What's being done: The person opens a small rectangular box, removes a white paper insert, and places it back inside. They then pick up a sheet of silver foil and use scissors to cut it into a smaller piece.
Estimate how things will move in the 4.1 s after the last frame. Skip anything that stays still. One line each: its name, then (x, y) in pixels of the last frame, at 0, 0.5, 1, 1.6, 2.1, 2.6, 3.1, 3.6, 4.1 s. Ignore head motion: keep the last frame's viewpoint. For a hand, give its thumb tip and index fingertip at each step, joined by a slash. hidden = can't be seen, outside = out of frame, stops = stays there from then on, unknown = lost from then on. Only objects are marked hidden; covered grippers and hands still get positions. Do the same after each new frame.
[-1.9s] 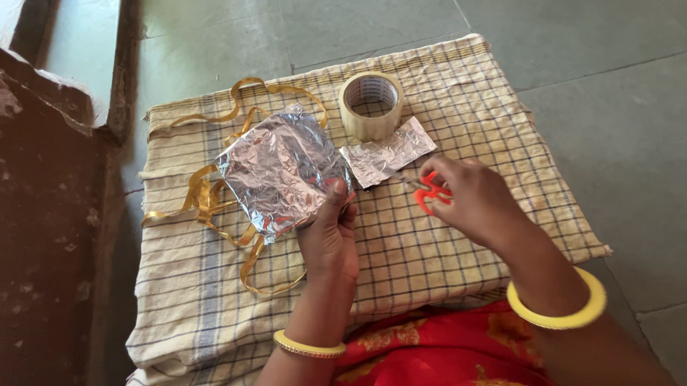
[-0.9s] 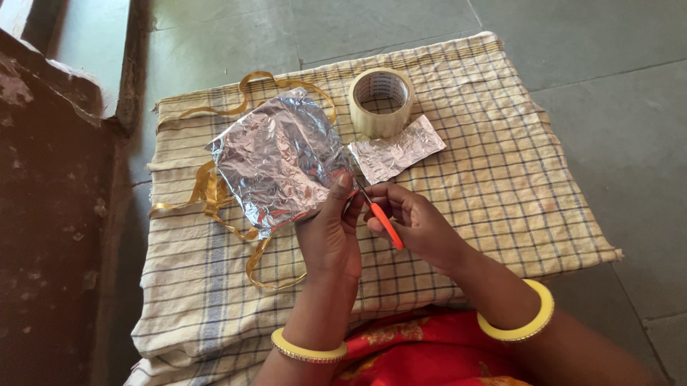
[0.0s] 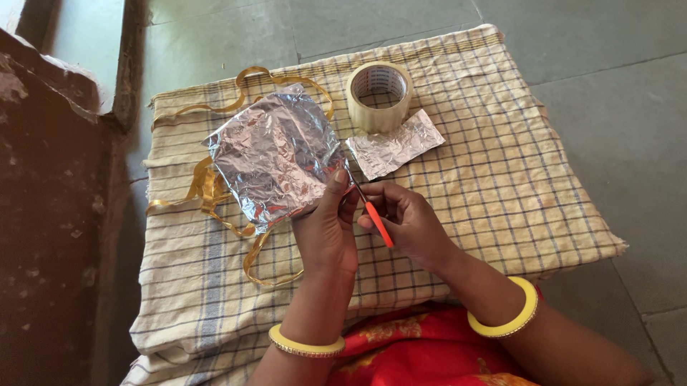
large silver foil sheet: (276, 157) (274, 152) (276, 154) (276, 153) (277, 153) (281, 151) (284, 150) (287, 151) (297, 149)

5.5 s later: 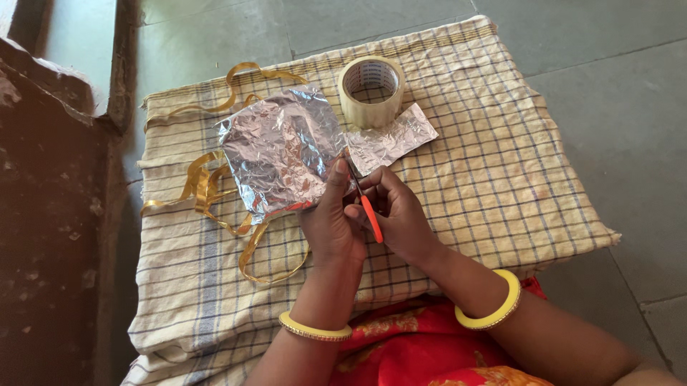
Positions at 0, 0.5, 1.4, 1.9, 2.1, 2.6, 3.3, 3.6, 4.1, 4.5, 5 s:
large silver foil sheet: (283, 151) (283, 151) (287, 152) (290, 153) (290, 152) (293, 150) (297, 147) stops
left hand: (340, 167)/(334, 159) (340, 167)/(333, 162) (344, 169)/(330, 159) (345, 170)/(329, 158) (345, 172)/(326, 159) (344, 169)/(333, 158) (322, 165)/(322, 153) (333, 158)/(327, 154) (341, 165)/(325, 149) stops

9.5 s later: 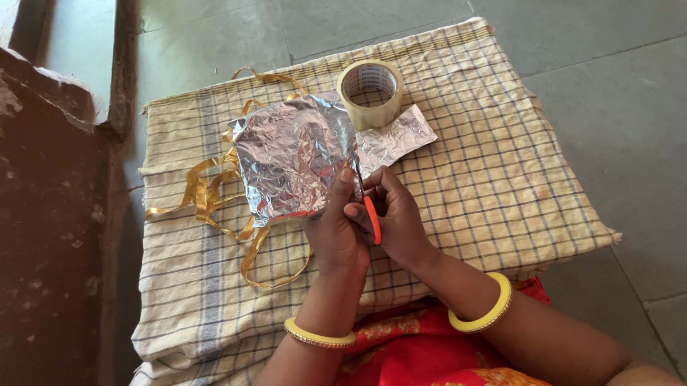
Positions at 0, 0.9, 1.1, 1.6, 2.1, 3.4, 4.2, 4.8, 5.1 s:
large silver foil sheet: (295, 157) (301, 159) (307, 162) (305, 166) (310, 173) (332, 190) (345, 234) (340, 211) (337, 223)
orange-handled scissors: (366, 197) (365, 202) (366, 204) (363, 215) (364, 216) (392, 165) (378, 183) (390, 168) (385, 176)
left hand: (344, 175)/(334, 166) (334, 191)/(321, 173) (275, 200)/(234, 196) (331, 164)/(232, 112) (321, 179)/(273, 138) (290, 193)/(255, 177) (318, 195)/(316, 189) (250, 186)/(264, 165) (313, 226)/(313, 204)
right hand: (346, 208)/(363, 196) (347, 213)/(361, 197) (345, 215)/(359, 198) (348, 233)/(358, 209) (351, 234)/(359, 213) (365, 181)/(380, 148) (353, 205)/(357, 169) (359, 186)/(372, 157) (358, 193)/(369, 161)

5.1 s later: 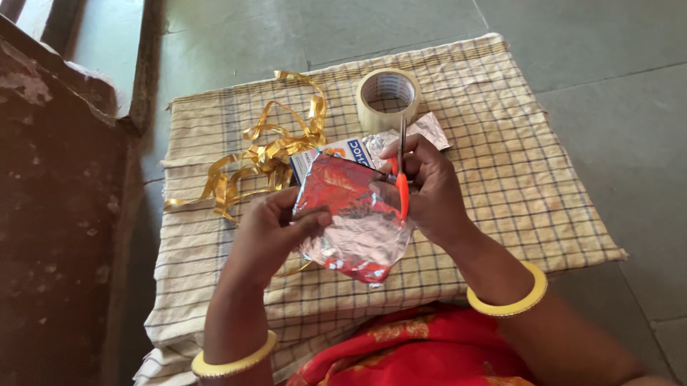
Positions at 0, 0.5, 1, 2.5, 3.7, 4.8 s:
large silver foil sheet: (351, 218) (343, 204) (331, 175) (291, 159) (271, 155) (275, 159)
orange-handled scissors: (400, 175) (397, 173) (403, 166) (386, 165) (366, 223) (359, 206)
left hand: (328, 219)/(328, 198) (296, 181)/(297, 169) (257, 248)/(276, 203) (341, 184)/(326, 168) (327, 176)/(320, 173) (337, 184)/(332, 172)
right hand: (373, 189)/(386, 159) (370, 193)/(381, 165) (374, 175)/(392, 156) (358, 183)/(370, 153) (348, 236)/(359, 216) (338, 214)/(348, 190)

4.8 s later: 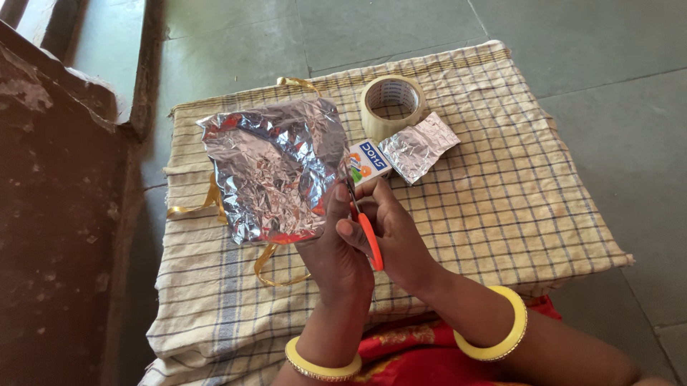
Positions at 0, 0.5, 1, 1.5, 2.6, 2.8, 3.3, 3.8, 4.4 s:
orange-handled scissors: (361, 216) (361, 214) (360, 212) (362, 214) (357, 204) (357, 203) stops
left hand: (339, 194)/(334, 183) (340, 191)/(333, 179) (340, 189)/(327, 175) (343, 187)/(338, 181) (337, 180)/(336, 173) (338, 178)/(337, 174) (338, 177)/(337, 173) (336, 174)/(332, 164) (335, 177)/(328, 169)
right hand: (341, 224)/(349, 200) (341, 222)/(350, 201) (342, 224)/(350, 203) (342, 222)/(348, 196) (337, 210)/(350, 196) stops

